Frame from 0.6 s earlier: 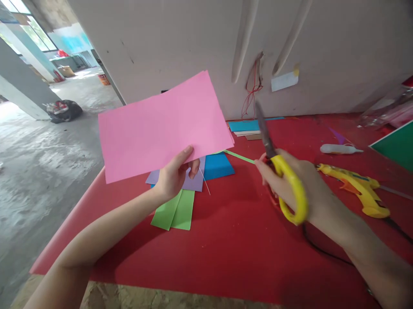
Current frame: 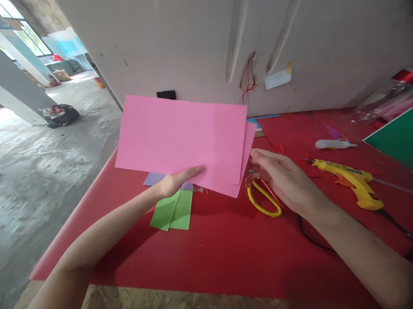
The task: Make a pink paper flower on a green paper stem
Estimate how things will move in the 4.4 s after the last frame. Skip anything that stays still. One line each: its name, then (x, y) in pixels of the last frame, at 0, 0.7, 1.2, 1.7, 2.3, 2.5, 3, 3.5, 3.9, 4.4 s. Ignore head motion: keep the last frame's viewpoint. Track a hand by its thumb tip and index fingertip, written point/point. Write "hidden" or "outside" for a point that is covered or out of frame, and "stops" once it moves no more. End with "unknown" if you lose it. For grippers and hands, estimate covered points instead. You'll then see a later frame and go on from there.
pink paper sheet: (183, 140) (159, 162) (163, 160) stops
pink paper sheet: (216, 167) (249, 138) (221, 172) (219, 197) (223, 191) (220, 186) (219, 187) (220, 187) (220, 188) (225, 184)
left hand: (205, 165)/(198, 189) (147, 169)/(140, 172) (213, 170)/(213, 169) (216, 164)/(227, 192) (234, 202)/(230, 177) (235, 197)/(227, 176) (234, 196)/(226, 182) (236, 197)/(226, 182) (236, 193)/(225, 179) (227, 180)/(226, 179)
right hand: (245, 152)/(234, 164) (259, 141)/(262, 155) (232, 168)/(243, 179) (232, 188)/(241, 200) (246, 166)/(242, 172) (232, 185)/(236, 183) (237, 184)/(242, 188) (238, 181)/(240, 185) (236, 180)/(239, 184) (234, 171)/(240, 169)

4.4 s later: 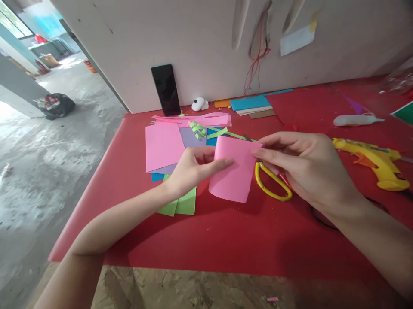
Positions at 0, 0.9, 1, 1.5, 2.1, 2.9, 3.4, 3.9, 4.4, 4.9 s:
pink paper sheet: (234, 169) (234, 194) (234, 216) (231, 220) (229, 207) (241, 188) (252, 179) (250, 180) (257, 180) (245, 170)
left hand: (237, 164)/(235, 163) (243, 178)/(202, 180) (247, 199)/(208, 197) (245, 205)/(208, 201) (235, 188)/(198, 183) (237, 172)/(217, 187) (231, 170)/(213, 182) (226, 170)/(212, 183) (226, 164)/(185, 170) (231, 160)/(231, 171)
right hand: (245, 153)/(252, 151) (239, 176)/(244, 180) (228, 192)/(236, 198) (232, 194)/(236, 207) (249, 145)/(267, 169) (238, 161)/(246, 176) (246, 155)/(252, 168) (244, 158)/(251, 168) (252, 150)/(255, 164) (255, 149)/(253, 160)

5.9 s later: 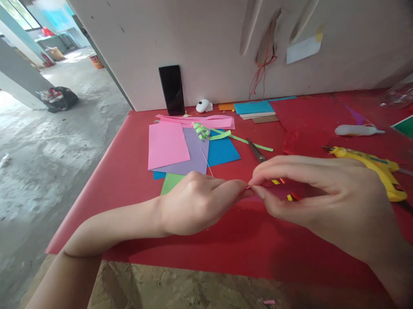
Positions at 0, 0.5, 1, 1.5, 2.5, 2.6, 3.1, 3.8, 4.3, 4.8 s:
pink paper sheet: (250, 192) (252, 189) (254, 176) (249, 176) (243, 182) (244, 183) (241, 192) (239, 190) (239, 180) (235, 191)
left hand: (247, 194)/(229, 200) (243, 187)/(224, 195) (233, 171)/(218, 181) unknown
right hand: (262, 177)/(258, 190) (273, 170)/(272, 178) (290, 145)/(292, 145) (260, 147)/(256, 154) (257, 176)/(250, 187) (256, 174)/(249, 186) (245, 175)/(242, 187) (267, 172)/(264, 182) (287, 140)/(284, 139) (239, 179)/(236, 187)

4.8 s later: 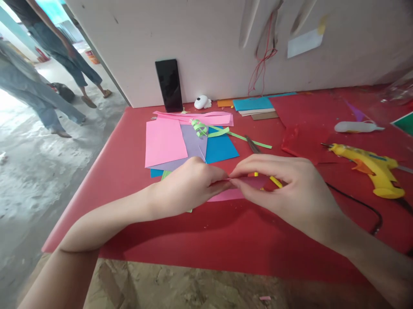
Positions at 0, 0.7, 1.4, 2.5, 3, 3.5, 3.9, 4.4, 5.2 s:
pink paper sheet: (232, 189) (234, 178) (233, 195) (229, 168) (275, 213) (244, 184) (238, 183) (241, 186) (240, 166)
left hand: (233, 183)/(212, 195) (235, 174)/(210, 185) (234, 185)/(208, 203) (227, 155)/(227, 153) (238, 187)/(236, 187) (235, 176)/(234, 177) (238, 179)/(223, 187) (240, 181)/(230, 191) (232, 161)/(217, 174)
right hand: (236, 176)/(233, 185) (258, 159)/(261, 166) (240, 180)/(236, 195) (253, 139)/(243, 141) (230, 167)/(225, 168) (255, 169)/(248, 178) (252, 168)/(248, 178) (257, 169)/(252, 182) (269, 141)/(260, 140)

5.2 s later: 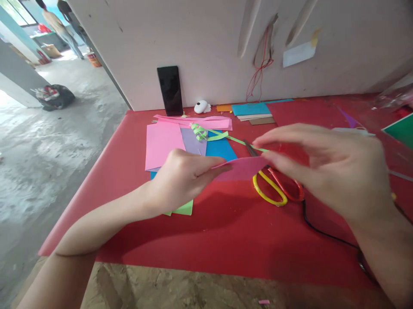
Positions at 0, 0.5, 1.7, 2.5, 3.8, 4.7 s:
pink paper sheet: (239, 169) (236, 182) (252, 182) (228, 182) (223, 154) (210, 125)
left hand: (231, 165)/(217, 177) (230, 180)/(223, 189) (235, 180)/(232, 179) (232, 171)/(222, 175) (229, 161)/(220, 168) (213, 132)/(208, 144)
right hand: (266, 146)/(258, 145) (253, 168)/(245, 179) (244, 154)/(230, 162) (245, 169)/(242, 173) (229, 154)/(235, 158) unknown

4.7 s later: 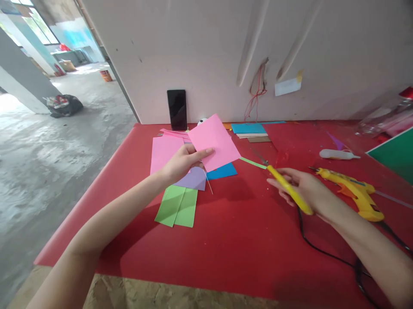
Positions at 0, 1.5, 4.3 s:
pink paper sheet: (214, 143) (200, 132) (213, 136)
left hand: (216, 150)/(211, 159) (194, 132)/(201, 138) (215, 145)/(207, 165)

